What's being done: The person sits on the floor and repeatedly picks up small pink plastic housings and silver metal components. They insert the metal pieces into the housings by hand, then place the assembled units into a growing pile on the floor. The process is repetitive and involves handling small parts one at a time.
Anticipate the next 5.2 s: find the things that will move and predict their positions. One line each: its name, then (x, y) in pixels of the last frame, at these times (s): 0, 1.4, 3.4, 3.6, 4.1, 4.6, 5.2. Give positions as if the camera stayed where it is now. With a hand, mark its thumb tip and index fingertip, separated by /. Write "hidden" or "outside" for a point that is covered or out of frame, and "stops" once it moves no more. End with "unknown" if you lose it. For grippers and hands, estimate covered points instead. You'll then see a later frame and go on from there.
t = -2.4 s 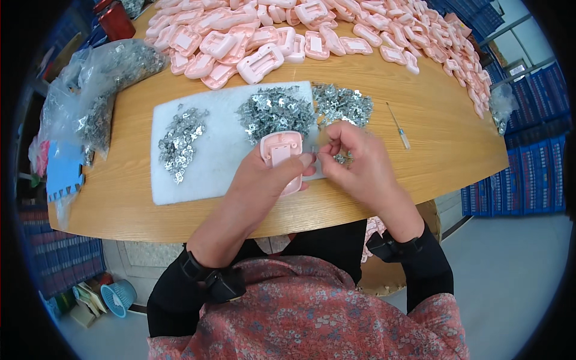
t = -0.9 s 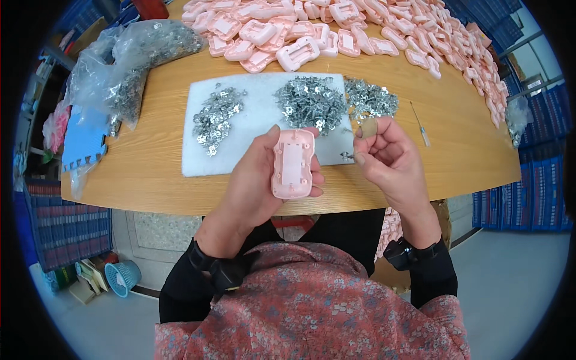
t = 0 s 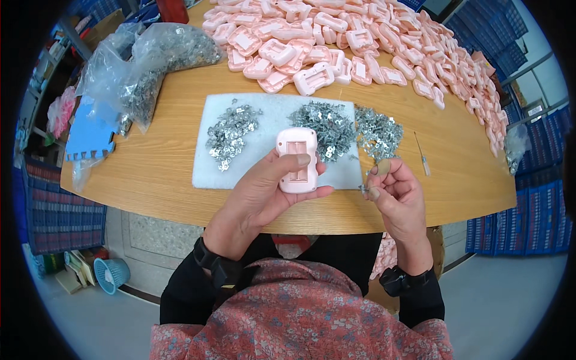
pink plastic housing: (297, 160) (320, 183) (322, 203) (322, 208) (291, 188) (291, 187) (308, 218)
metal spring contact plate: (364, 189) (335, 185) hidden hidden hidden hidden hidden
left hand: (306, 157)/(313, 145) (303, 153)/(316, 133) (312, 181)/(328, 169) (313, 193)/(329, 174) (298, 169)/(320, 169) (307, 164)/(316, 168) (318, 204)/(334, 196)
right hand: (370, 190)/(373, 170) (345, 183)/(343, 156) (336, 182)/(335, 164) (334, 186)/(333, 167) (341, 187)/(342, 166) (315, 214)/(319, 193) (332, 217)/(336, 180)

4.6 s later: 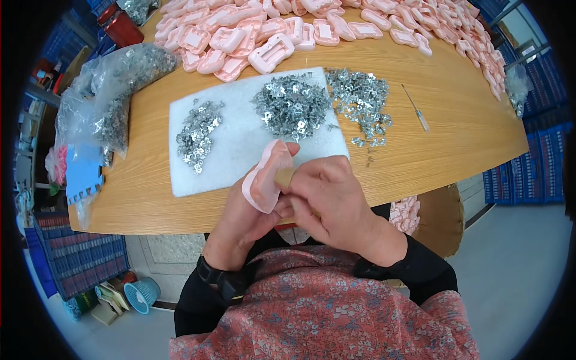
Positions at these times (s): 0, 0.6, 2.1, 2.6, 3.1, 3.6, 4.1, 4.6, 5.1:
pink plastic housing: (267, 176) (287, 208) (241, 218) (240, 214) (239, 214) (223, 179) (237, 175) (227, 168) (241, 179)
small silver metal contact: hidden hidden hidden hidden (247, 136) (245, 149) (262, 159) (261, 153) (249, 158)
left hand: (276, 149)/(292, 149) (288, 193)/(314, 177) (243, 210)/(263, 186) (238, 207)/(258, 182) (238, 207)/(258, 181) (219, 167)/(227, 138) (242, 166)/(246, 132) (238, 157)/(230, 128) (211, 151)/(253, 148)
right hand: (294, 202)/(288, 179) (311, 203)/(308, 159) (242, 150)/(220, 148) (242, 138)/(234, 131) (238, 132)/(230, 126) (230, 149)/(225, 123) (253, 157)/(244, 131) (255, 155)/(249, 134) (247, 160)/(244, 140)

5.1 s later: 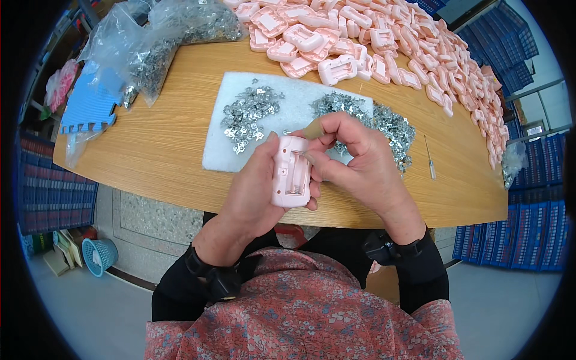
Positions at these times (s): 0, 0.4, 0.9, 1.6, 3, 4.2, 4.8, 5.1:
pink plastic housing: (292, 171) (300, 177) (301, 174) (321, 109) hidden (262, 106) (246, 132) (250, 146)
small silver metal contact: (301, 154) (286, 131) stops
left hand: (269, 134)/(315, 147) (281, 139)/(318, 154) (281, 136)/(318, 144) (332, 115)/(325, 95) (336, 90)/(343, 89) (251, 71)/(286, 74) (225, 92)/(267, 92) (227, 108)/(273, 107)
right hand: (314, 156)/(317, 137) (312, 162)/(308, 145) (328, 155)/(334, 139) (362, 133)/(338, 123) (354, 97)/(348, 59) (320, 132)/(314, 127) (317, 122)/(309, 115) (312, 130)/(304, 122)

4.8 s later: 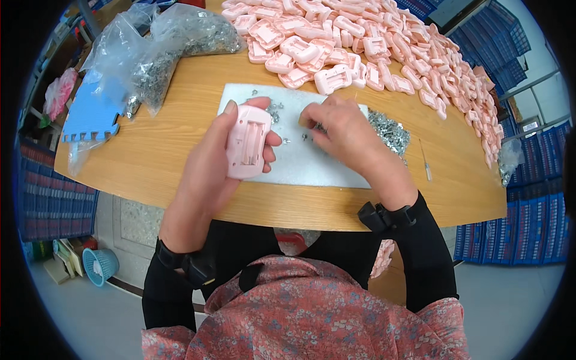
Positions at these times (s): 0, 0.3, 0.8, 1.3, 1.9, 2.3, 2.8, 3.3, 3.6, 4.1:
pink plastic housing: (248, 141) (253, 154) (283, 173) (292, 173) (294, 178) (310, 193) (285, 188) (282, 191) (282, 198) (322, 186)
small silver metal contact: (305, 137) (303, 134) (295, 153) (301, 154) (302, 161) (303, 165) (304, 170) hidden hidden hidden
left hand: (229, 104)/(268, 103) (230, 119)/(273, 117) (263, 141)/(297, 139) (275, 142)/(307, 142) (277, 147)/(308, 145) (301, 171)/(310, 155) (298, 168)/(309, 167) (295, 167)/(313, 176) (294, 172)/(315, 180) (308, 164)/(314, 153)
right hand: (315, 131)/(308, 124) (310, 138)/(302, 131) (304, 154)/(309, 146) (317, 165)/(310, 151) (327, 161)/(325, 141) (323, 161)/(317, 144) (328, 166)/(326, 150) (307, 180)/(304, 158) (308, 183)/(308, 175) (326, 215)/(343, 181)

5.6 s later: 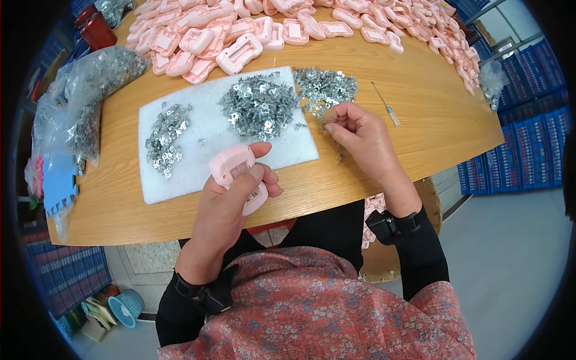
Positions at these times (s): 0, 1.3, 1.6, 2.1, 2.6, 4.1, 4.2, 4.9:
pink plastic housing: (239, 178) (217, 197) (217, 197) (213, 194) (219, 189) (222, 190) (222, 191) (226, 192)
small silver metal contact: hidden hidden (240, 138) (229, 153) (215, 170) hidden hidden hidden
left hand: (257, 170)/(265, 149) (232, 190)/(245, 169) (232, 191)/(247, 170) (201, 175)/(234, 157) (187, 163)/(235, 168) (198, 158)/(243, 164) (198, 159)/(242, 164) (198, 158)/(249, 163)
right hand: (328, 127)/(328, 119) (248, 145)/(243, 136) (254, 137)/(245, 129) (238, 129)/(233, 119) (224, 172)/(220, 157) (218, 164)/(224, 162) (220, 164)/(226, 161) (218, 169)/(227, 168)

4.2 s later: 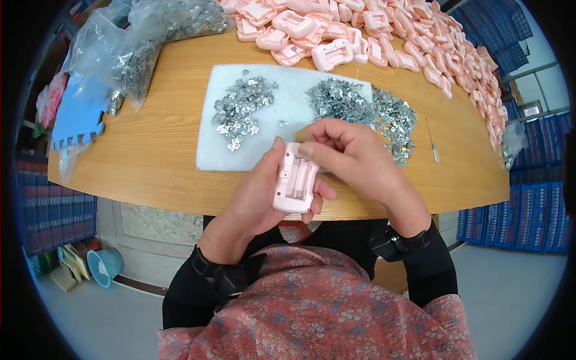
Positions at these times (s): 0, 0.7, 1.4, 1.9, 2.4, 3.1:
small silver metal contact: hidden hidden hidden hidden (307, 157) (319, 149)
left hand: (276, 139)/(322, 157) (276, 138)/(327, 158) (278, 138)/(328, 160) (278, 138)/(328, 161) (274, 137)/(324, 147) (291, 139)/(316, 142)
right hand: (307, 151)/(309, 150) (300, 155)/(304, 157) (300, 155)/(300, 155) (310, 153)/(301, 153) (319, 154)/(323, 137) (328, 162)/(336, 158)

